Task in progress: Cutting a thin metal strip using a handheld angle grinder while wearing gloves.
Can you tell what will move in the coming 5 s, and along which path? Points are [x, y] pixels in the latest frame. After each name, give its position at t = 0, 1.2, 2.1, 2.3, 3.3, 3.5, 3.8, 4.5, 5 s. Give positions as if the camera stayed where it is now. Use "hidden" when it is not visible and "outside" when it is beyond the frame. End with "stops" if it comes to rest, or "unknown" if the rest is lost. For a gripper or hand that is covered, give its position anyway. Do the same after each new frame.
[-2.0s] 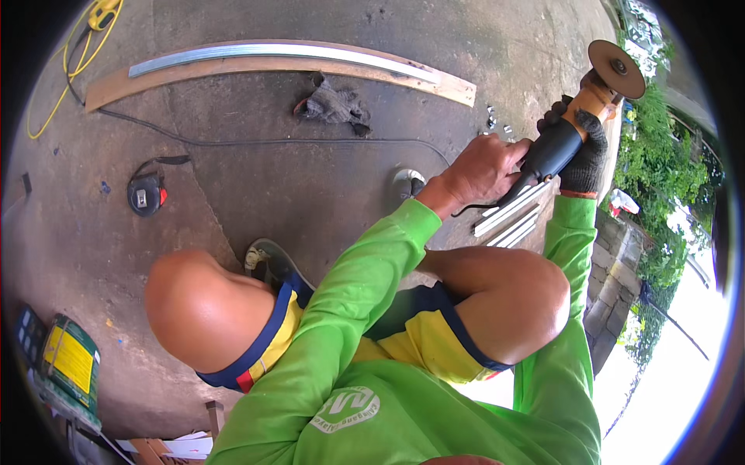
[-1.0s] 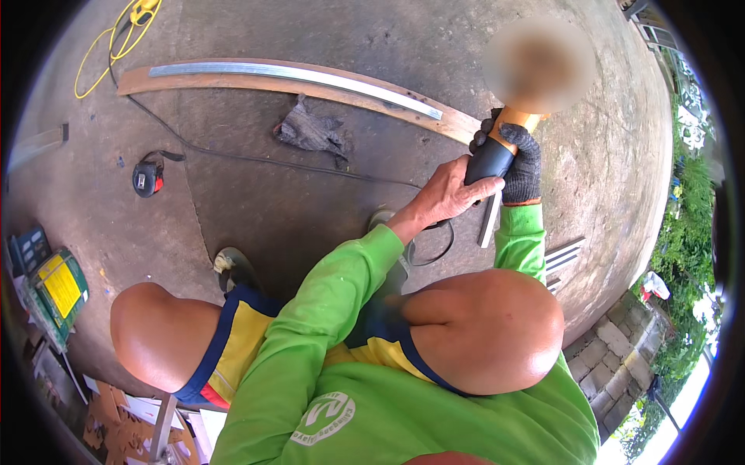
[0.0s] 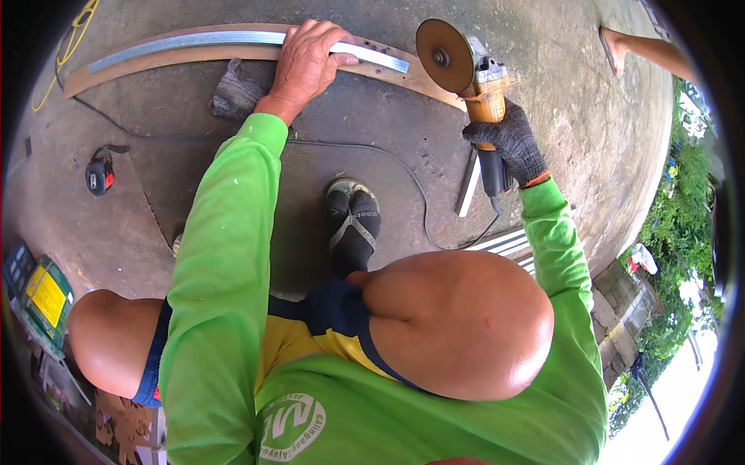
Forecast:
long thin silver metal strip: [249, 37] [245, 35] [244, 35] [244, 35] [245, 35] [245, 35] [249, 35] [269, 35] [277, 36]

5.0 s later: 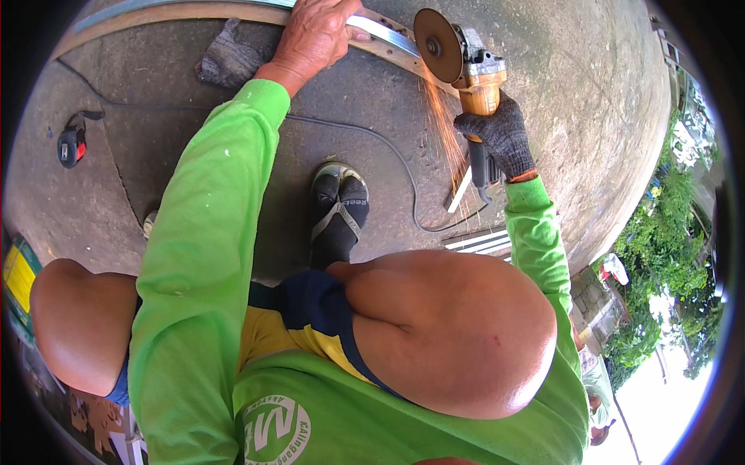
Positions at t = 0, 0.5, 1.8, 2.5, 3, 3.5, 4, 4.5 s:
long thin silver metal strip: [279, 1] [362, 23] stops

